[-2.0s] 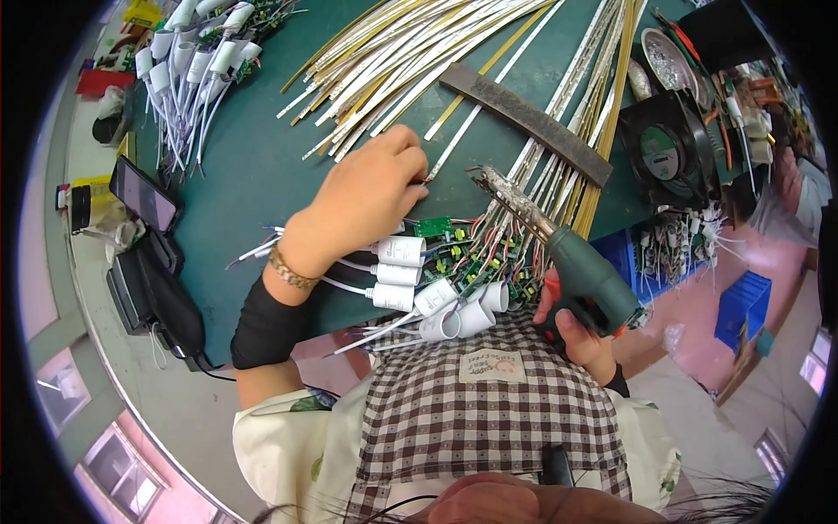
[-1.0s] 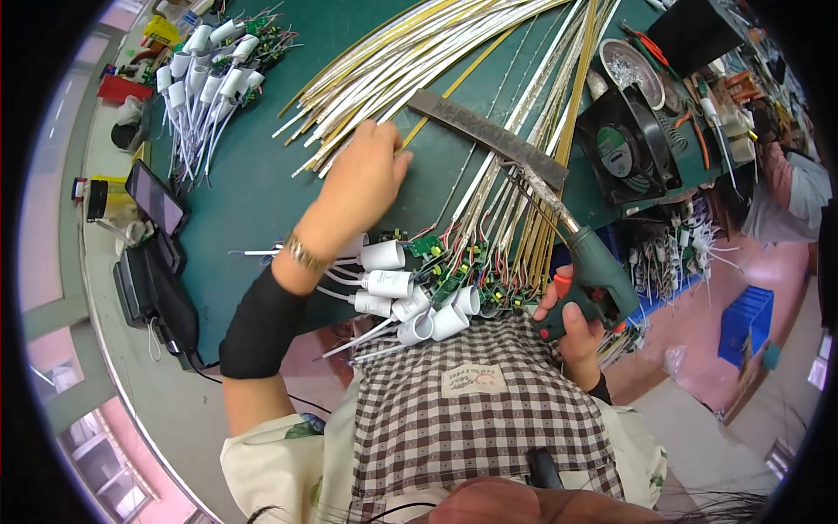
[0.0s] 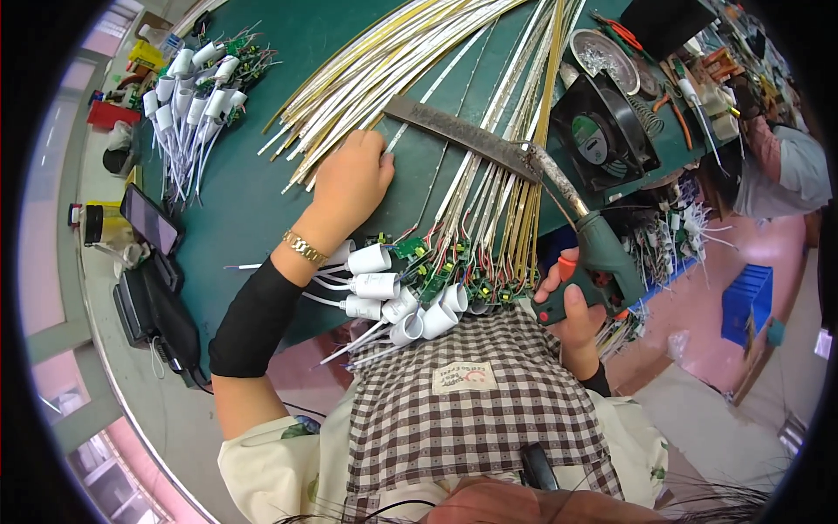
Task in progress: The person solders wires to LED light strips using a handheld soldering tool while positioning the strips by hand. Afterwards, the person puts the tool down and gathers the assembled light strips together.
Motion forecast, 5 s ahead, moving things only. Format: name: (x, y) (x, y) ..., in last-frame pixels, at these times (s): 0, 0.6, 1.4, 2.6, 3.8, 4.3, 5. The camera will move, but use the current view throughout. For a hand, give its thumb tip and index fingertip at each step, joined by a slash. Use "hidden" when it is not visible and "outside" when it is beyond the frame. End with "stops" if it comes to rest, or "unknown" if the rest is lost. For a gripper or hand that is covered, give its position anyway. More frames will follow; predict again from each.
green soldering gun: (598, 242) (588, 240) (597, 236) (577, 234) (553, 223) (540, 217) (532, 229)
single white and gold LED strip: (448, 69) (446, 73) (470, 83) stops
white socket with circuit board and wires: hidden hidden hidden (321, 217) (343, 254) (339, 259) (338, 263)
left hand: (386, 155)/(377, 150) (394, 164)/(395, 150) (317, 123)/(320, 114) (326, 216)/(344, 195) (402, 181)/(396, 180) (394, 182)/(391, 184) (394, 189)/(390, 197)
right hand: (567, 287)/(569, 251) (557, 290)/(557, 252) (571, 287)/(572, 253) (547, 285)/(551, 249) (534, 272)/(528, 238) (522, 271)/(513, 235) (515, 282)/(508, 252)

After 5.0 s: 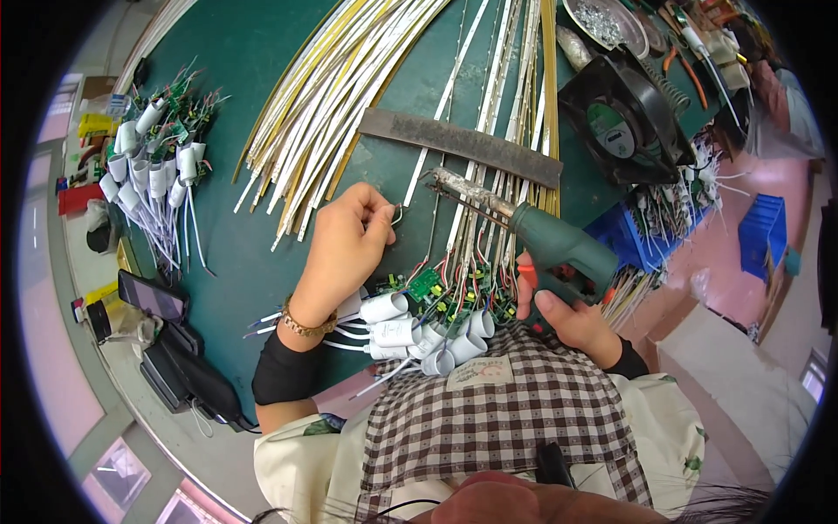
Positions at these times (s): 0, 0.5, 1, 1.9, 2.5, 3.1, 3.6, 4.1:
white socket with circuit board and wires: (350, 303) (351, 301) (352, 301) (352, 300) (351, 271) (348, 266) (347, 270) (347, 273)
left hand: (388, 210)/(386, 218) (391, 212)/(387, 213) (392, 211)/(386, 207) (387, 202)/(390, 202) (378, 191)/(384, 195) (366, 177)/(374, 183) (367, 182)/(367, 191) (373, 195)/(371, 202)
right hand: (534, 297)/(524, 264) (532, 296)/(522, 262) (540, 296)/(527, 253) (538, 290)/(528, 252) (540, 290)/(528, 250) stops

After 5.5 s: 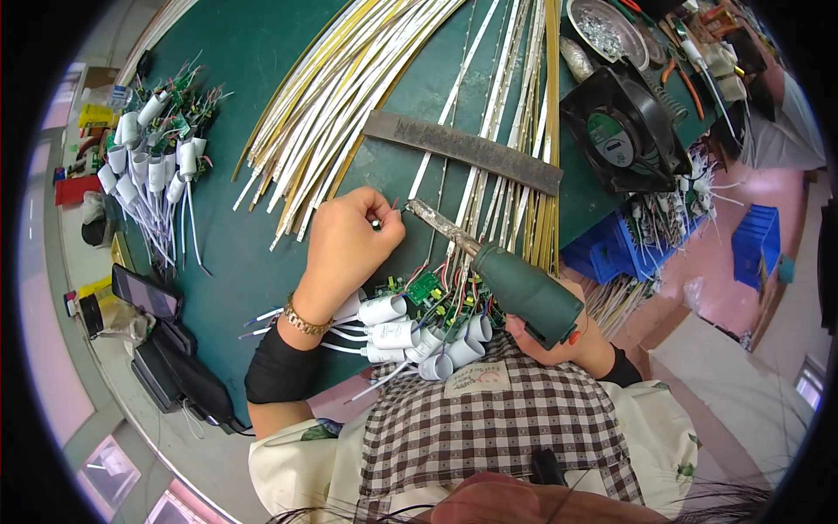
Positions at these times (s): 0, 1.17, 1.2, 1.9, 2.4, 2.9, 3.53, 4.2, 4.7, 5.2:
green soldering gun: (511, 278) (541, 264) (544, 263) (571, 264) (577, 263) (577, 260) (537, 266) (510, 285) (513, 285) (542, 269)
white socket with circuit board and wires: (348, 307) (353, 303) (353, 303) (349, 303) (348, 270) (347, 299) stops
left hand: (394, 217)/(383, 219) (393, 219)/(382, 220) (393, 219)/(383, 220) (387, 214)/(377, 218) (376, 196)/(371, 177) (392, 210)/(391, 206) (394, 221)/(387, 218) (389, 227)/(385, 223) unknown
right hand: (511, 324)/(504, 308) (524, 316)/(519, 281) (525, 315)/(521, 281) (545, 316)/(540, 277) (552, 313)/(547, 275) (555, 311)/(549, 269) (525, 318)/(519, 278) (508, 328)/(504, 308) (510, 328)/(506, 311) (526, 318)/(520, 285)

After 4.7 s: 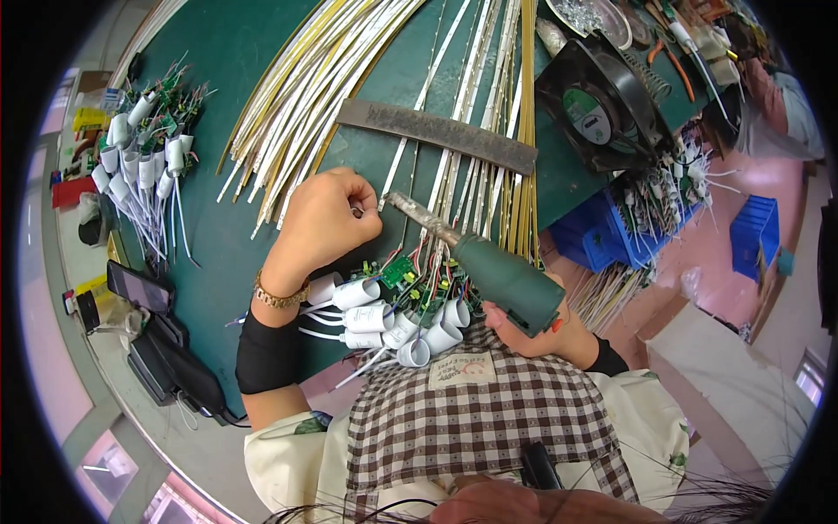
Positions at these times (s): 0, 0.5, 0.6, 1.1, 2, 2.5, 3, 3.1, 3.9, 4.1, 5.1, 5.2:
green soldering gun: (492, 270) (523, 253) (528, 253) (544, 250) (532, 250) (527, 251) (521, 260) (518, 271) (519, 281) (515, 281) (523, 275) (524, 273)
white socket with circuit board and wires: (324, 287) (323, 286) (322, 287) (322, 288) (325, 287) (338, 298) (334, 300) hidden hidden hidden hidden hidden
right hand: (490, 314)/(485, 296) (508, 303)/(501, 269) (511, 304)/(504, 268) (521, 301)/(515, 270) (511, 301)/(508, 279) (505, 302)/(502, 264) (501, 309)/(498, 287) (500, 315)/(497, 302) (505, 324)/(500, 311) (505, 324)/(498, 306) (508, 329)/(500, 290) (506, 326)/(499, 291)

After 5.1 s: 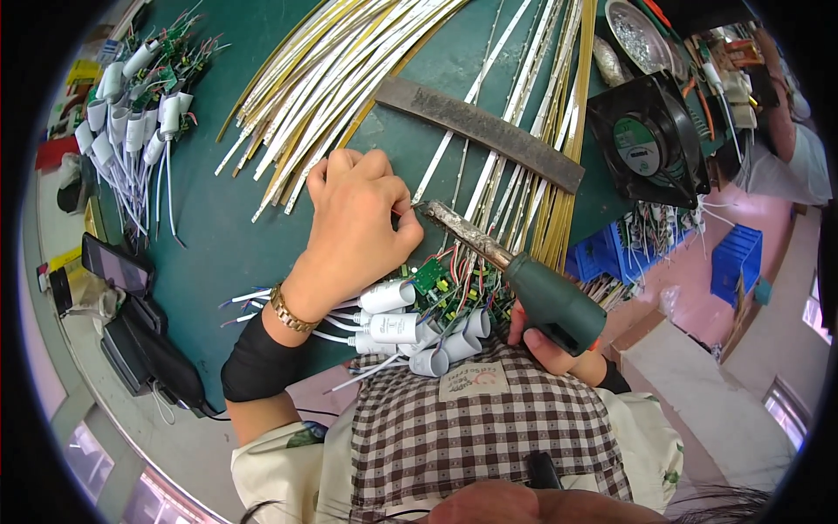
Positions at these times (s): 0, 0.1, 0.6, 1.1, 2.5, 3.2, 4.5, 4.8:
green soldering gun: (540, 288) (541, 286) (556, 283) (563, 284) (685, 280) (743, 188) (704, 110) (704, 110)
flat dark metal bar: (482, 128) (482, 128) (482, 128) (482, 128) (482, 128) (482, 128) (482, 128) (472, 112)
single white and gold LED strip: (481, 76) (481, 76) (481, 76) (481, 76) (481, 76) (481, 76) (514, 65) (531, 45)
white socket with circuit board and wires: hidden hidden hidden hidden hidden (376, 270) (387, 299) (369, 285)
right hand: (519, 340)/(514, 300) (519, 337)/(514, 301) (532, 331)/(519, 302) (538, 336)/(524, 291) (644, 324)/(642, 268) (727, 191)/(719, 172) (710, 154)/(721, 146) (455, 119)/(472, 95)

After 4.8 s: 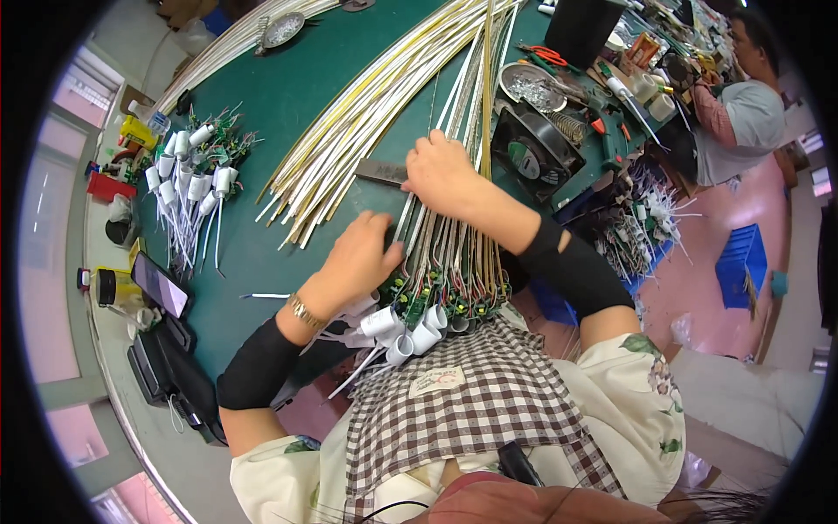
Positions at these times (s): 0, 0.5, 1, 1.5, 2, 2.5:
flat dark metal bar: (412, 177) (338, 131) (315, 145) stops
white socket with circuit board and wires: (356, 307) (332, 286) hidden hidden hidden hidden
bundle of wired LED strips: (449, 229) (450, 222) (451, 224) (456, 204) (431, 192) (430, 192)
left hand: (397, 249)/(391, 228) (456, 295)/(428, 220) (429, 256)/(436, 215) (471, 164)/(467, 175) (448, 168)/(443, 167) (408, 155)/(394, 140)
right hand: (404, 184)/(411, 167) (341, 153)/(348, 135) (404, 197)/(403, 148) (454, 185)/(452, 166) (472, 185)/(458, 166) (442, 76)/(435, 83)

